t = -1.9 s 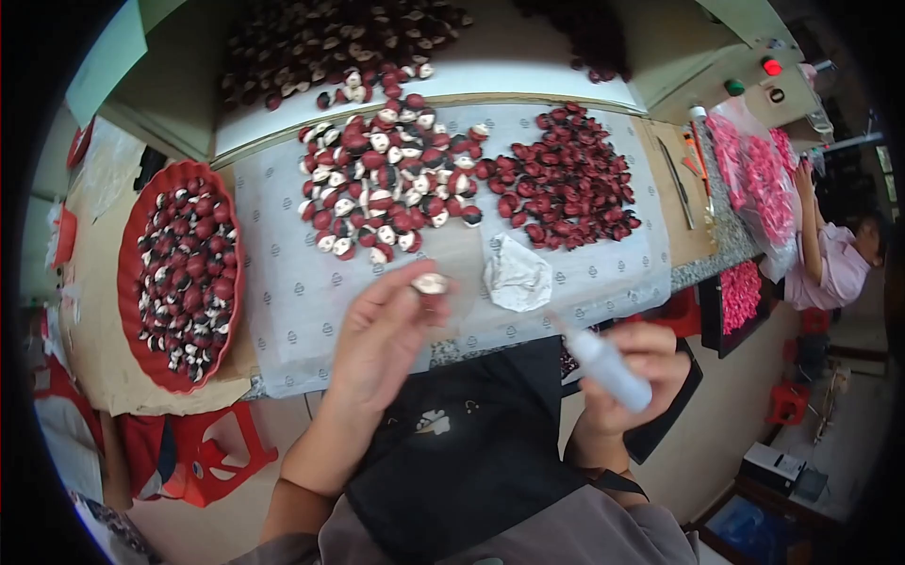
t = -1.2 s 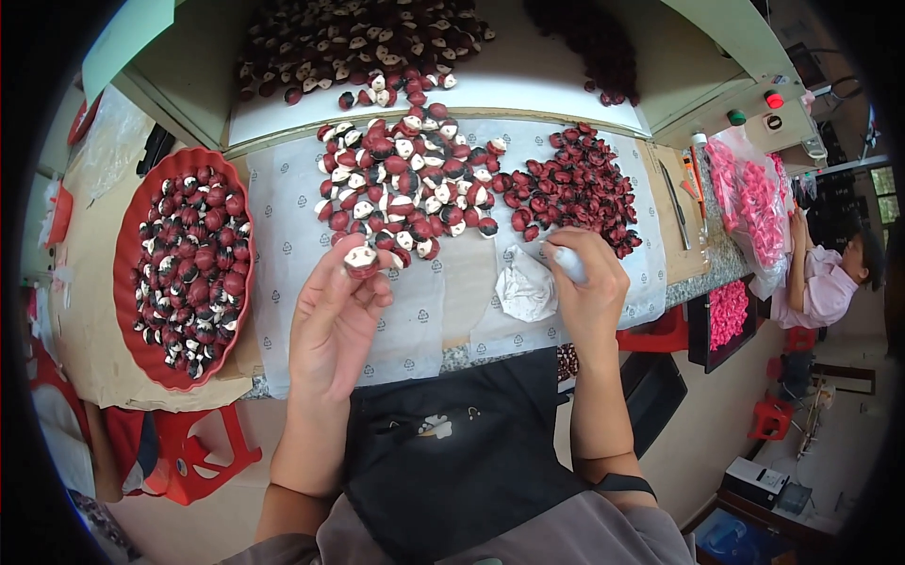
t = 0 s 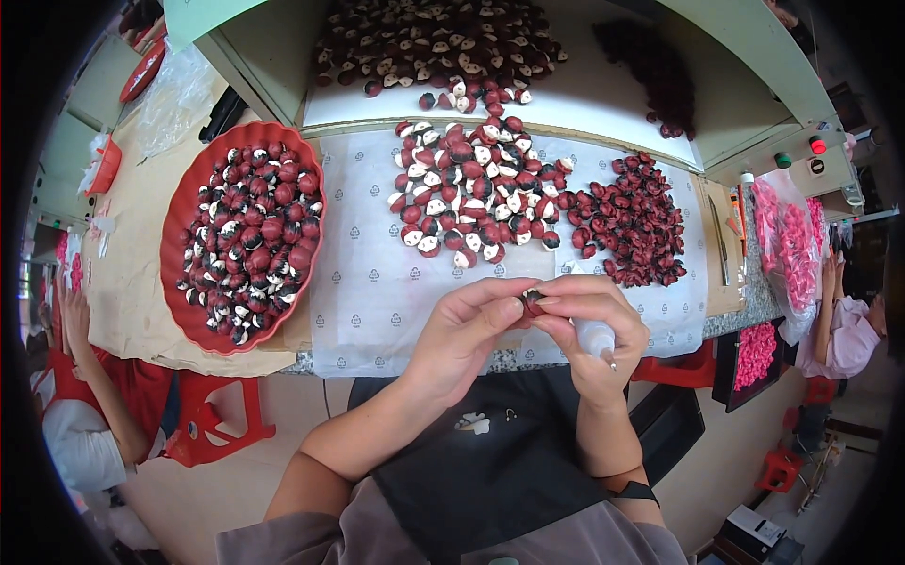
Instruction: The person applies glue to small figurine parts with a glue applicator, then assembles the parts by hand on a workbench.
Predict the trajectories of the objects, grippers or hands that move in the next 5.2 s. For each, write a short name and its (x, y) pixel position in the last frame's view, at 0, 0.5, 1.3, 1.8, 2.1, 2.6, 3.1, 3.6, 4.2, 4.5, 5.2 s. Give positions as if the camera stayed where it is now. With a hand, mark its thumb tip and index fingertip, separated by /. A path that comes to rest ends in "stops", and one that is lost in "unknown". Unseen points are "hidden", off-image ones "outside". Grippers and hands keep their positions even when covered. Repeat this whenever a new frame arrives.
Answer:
translucent glue bottle: (595, 338) (573, 378) (600, 334) (567, 369) (542, 383) (610, 276) (608, 317) (628, 333) (613, 411) stops
red and white figurine head: (530, 305) (531, 317) (535, 321) (528, 324) (503, 331) hidden hidden hidden hidden hidden hidden
red and white figurine head: (550, 240) (550, 240) (550, 240) (550, 240) (550, 240) (550, 240) (555, 304) (542, 301) (547, 324) (551, 329) (543, 323)
small dark red figurine cap: (534, 297) (534, 310) (540, 320) (534, 319) (510, 330) hidden hidden hidden hidden hidden hidden
left hand: (510, 303)/(534, 281) (517, 322)/(529, 299) (522, 333)/(530, 308) (519, 336)/(526, 293) (501, 342)/(513, 310) (225, 322)/(206, 303) (507, 309)/(519, 269) (516, 305)/(543, 278) (519, 322)/(549, 298) (524, 327)/(554, 306) (519, 321)/(547, 302)
right hand: (534, 319)/(549, 299) (530, 329)/(549, 310) (546, 330)/(550, 318) (528, 336)/(553, 310) (515, 347)/(525, 324) (578, 265)/(586, 248) (562, 310)/(563, 288) (613, 343)/(633, 308) (567, 434)/(630, 405) (562, 430)/(622, 404) (563, 429)/(621, 403)

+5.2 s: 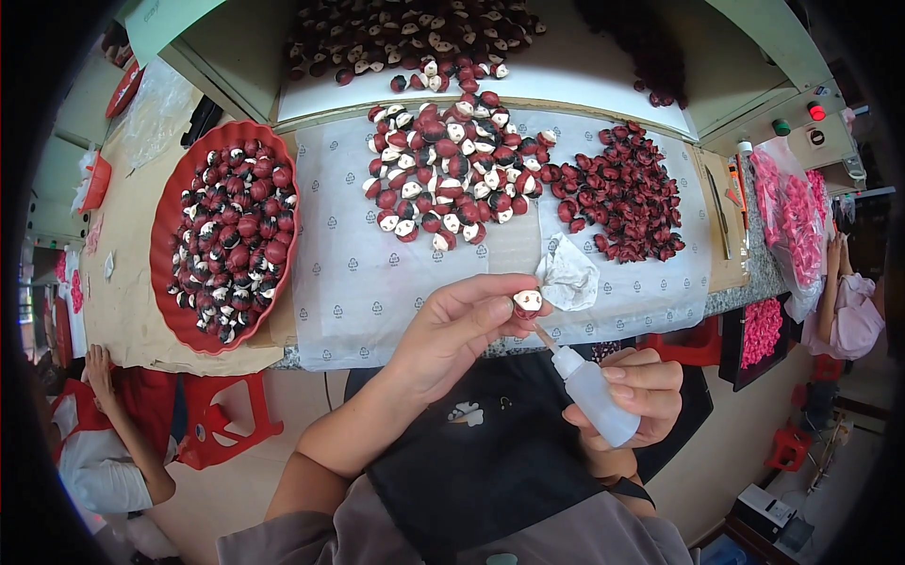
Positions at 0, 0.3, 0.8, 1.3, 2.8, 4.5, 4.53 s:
translucent glue bottle: (598, 398) (598, 392) (594, 386) (633, 379) (523, 356) (573, 358) (579, 350)
red and white figurine head: (526, 304) (524, 301) (517, 302) (494, 283) (503, 222) (526, 293) (523, 289)
small dark red figurine cap: hidden hidden hidden hidden (466, 314) (527, 287) (524, 285)
left hand: (501, 303)/(532, 281) (498, 299)/(530, 279) (494, 303)/(521, 280) (475, 289)/(498, 262) (471, 232)/(496, 201) (514, 310)/(519, 280) (512, 310)/(516, 279)
right hand: (553, 417)/(614, 389) (551, 409)/(613, 382) (546, 399)/(608, 379) (592, 381)/(655, 362) (481, 328)/(483, 307) (530, 316)/(548, 302) (529, 317)/(547, 300)

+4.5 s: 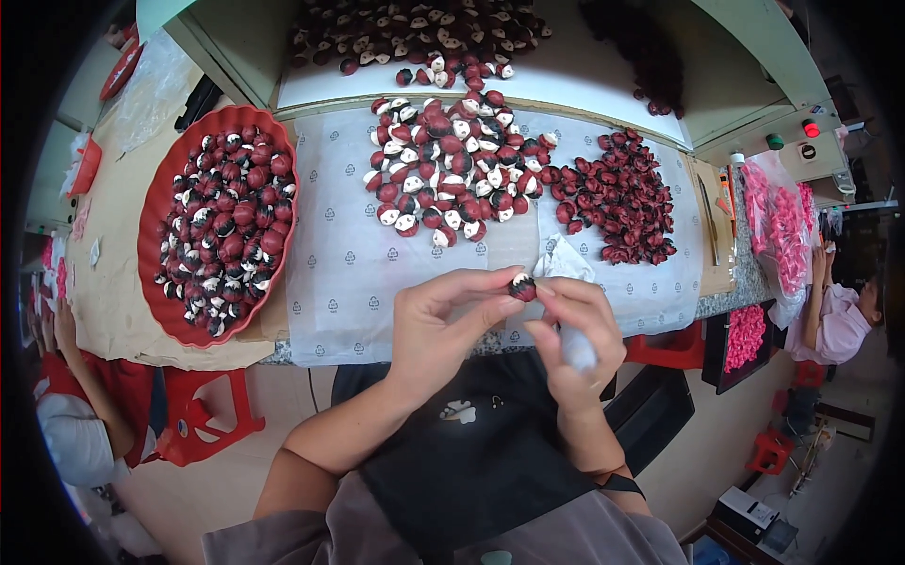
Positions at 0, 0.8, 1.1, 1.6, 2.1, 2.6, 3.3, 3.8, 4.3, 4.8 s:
translucent glue bottle: (577, 349) (567, 356) (545, 373) (536, 231) (576, 268) (584, 304) (622, 386) (594, 386) stops
red and white figurine head: (522, 288) (519, 304) (501, 313) hidden hidden hidden hidden hidden hidden hidden
red and white figurine head: hidden hidden hidden hidden (518, 247) (494, 260) (527, 296) stops
small dark red figurine cap: (525, 284) (524, 302) (507, 309) hidden hidden hidden hidden hidden hidden hidden
left hand: (512, 309)/(517, 278) (510, 315)/(518, 273) (495, 323)/(508, 294) (194, 300)/(182, 277) (477, 285)/(481, 240) (476, 266)/(495, 238) (499, 297)/(531, 276) (499, 297)/(535, 279) (504, 300)/(536, 282) (498, 294)/(529, 279)
right hand: (528, 316)/(547, 299) (519, 318)/(546, 293) (505, 330)/(521, 304) (521, 226)/(525, 194) (528, 255)/(527, 230) (572, 315)/(584, 274) (576, 392)/(642, 372) (546, 398)/(610, 377) stops

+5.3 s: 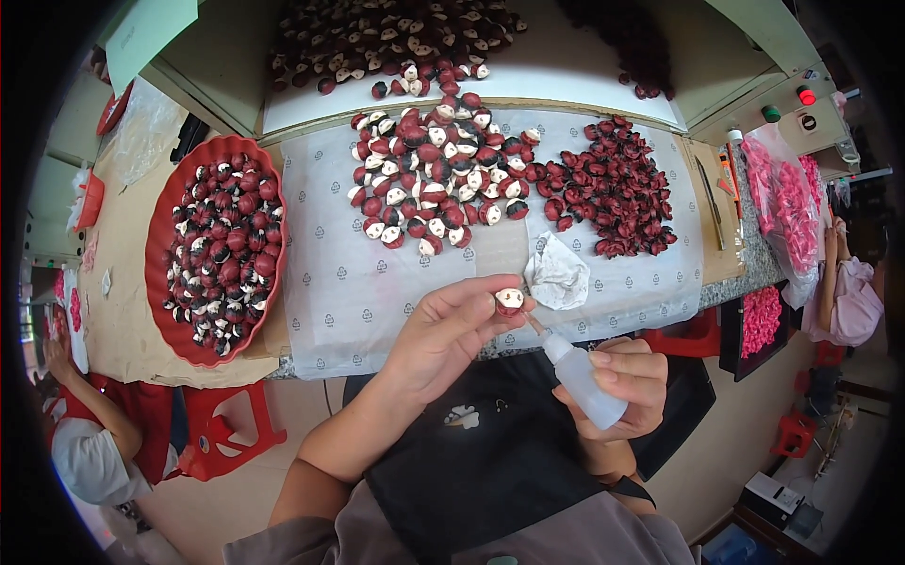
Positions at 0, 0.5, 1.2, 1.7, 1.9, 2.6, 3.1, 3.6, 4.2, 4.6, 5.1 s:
translucent glue bottle: (587, 383) (652, 317) (618, 292) (535, 360) (610, 343) (576, 350) (607, 321) (595, 322) (561, 366) (577, 315) (564, 241)
red and white figurine head: (509, 301) (445, 269) (473, 243) (515, 229) (523, 261) (540, 292) (535, 298) (527, 300) (515, 313) (346, 300) hidden
small dark red figurine cap: hidden hidden (574, 262) (477, 331) (555, 297) (543, 284) (538, 304) (531, 301) (522, 311) (353, 294) hidden
left hand: (480, 297)/(512, 278) (421, 274)/(454, 248) (445, 247)/(476, 220) (483, 234)/(514, 208) (491, 260)/(525, 239) (525, 302)/(532, 270) (517, 309)/(526, 279) (512, 315)/(523, 286) (513, 327)/(524, 291) (345, 318)/(330, 287) (214, 321)/(200, 298)
right hand: (545, 391)/(600, 373) (632, 320)/(652, 301) (576, 281)/(581, 258) (490, 339)/(495, 326) (539, 312)/(558, 294) (538, 301)/(556, 280) (549, 310)/(552, 292) (538, 311)/(547, 299) (522, 326)/(537, 304) (528, 302)/(532, 277) (538, 229)/(545, 211)

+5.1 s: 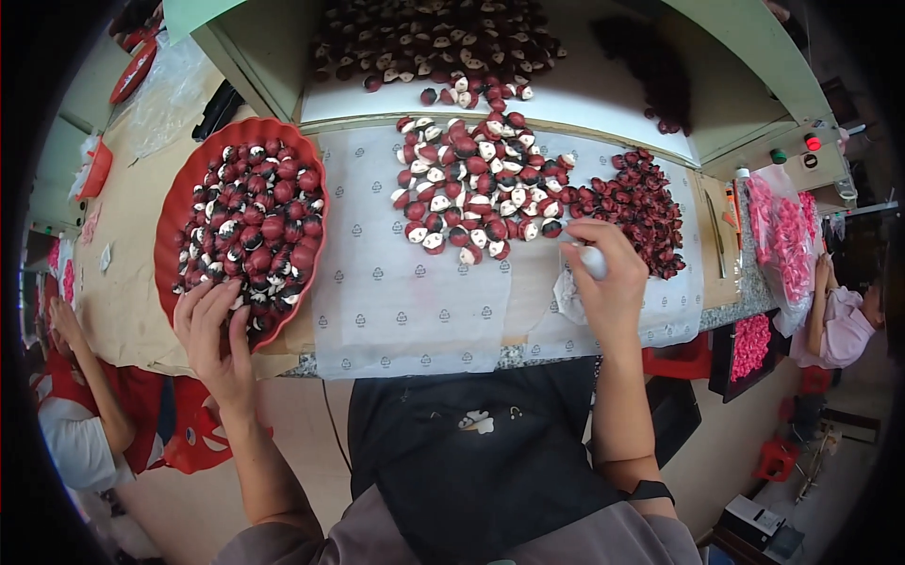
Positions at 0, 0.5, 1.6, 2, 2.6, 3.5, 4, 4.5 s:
translucent glue bottle: (593, 261) (605, 327) (657, 374) (637, 414) (632, 413) (624, 410) (624, 404) (656, 305)
red and white figurine head: hidden (571, 291) (555, 307) (562, 317) (568, 327) (561, 320) (560, 319) (473, 265)
left hand: (232, 313)/(221, 287) (522, 318)/(521, 281) (529, 310)/(558, 282) (536, 313)/(569, 294) (543, 321)/(578, 307) (539, 315)/(571, 299) (537, 315)/(571, 300) (446, 270)/(476, 236)
right hand: (568, 248)/(578, 232) (566, 300)/(584, 276) (634, 388)/(664, 355) (598, 441)/(658, 408) unknown

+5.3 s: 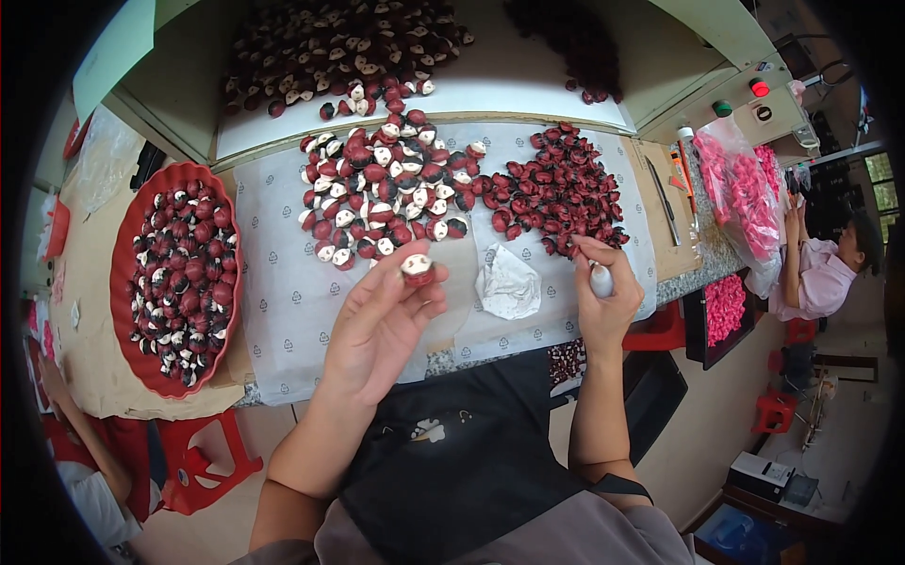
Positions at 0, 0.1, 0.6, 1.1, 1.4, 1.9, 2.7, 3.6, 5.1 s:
translucent glue bottle: (601, 280) (586, 301) (494, 357) (550, 346) (554, 389) (496, 384) (490, 365) (541, 337) (514, 357)
red and white figurine head: (417, 268) (438, 257) (442, 251) (419, 237) (370, 241) (342, 264) (442, 251) (484, 293) (458, 308)
small dark red figurine cap: hidden (550, 273) (433, 336) (461, 357) (474, 366) (460, 357) (435, 339) (485, 286) (470, 305)
left hand: (391, 275)/(422, 244) (413, 266)/(443, 233) (415, 261)/(446, 230) (395, 251)/(423, 222) (339, 255)/(371, 224) (312, 281)/(342, 242) (414, 259)/(445, 232) (458, 292)/(488, 275) (455, 328)/(455, 289)
right hand: (578, 260)/(585, 249) (548, 282)/(555, 267) (448, 342)/(452, 328) (506, 310)/(518, 304) (511, 375)/(520, 366) (493, 386)/(487, 372) (446, 350)/(449, 335) (484, 313)/(498, 286) (468, 318)/(484, 298)

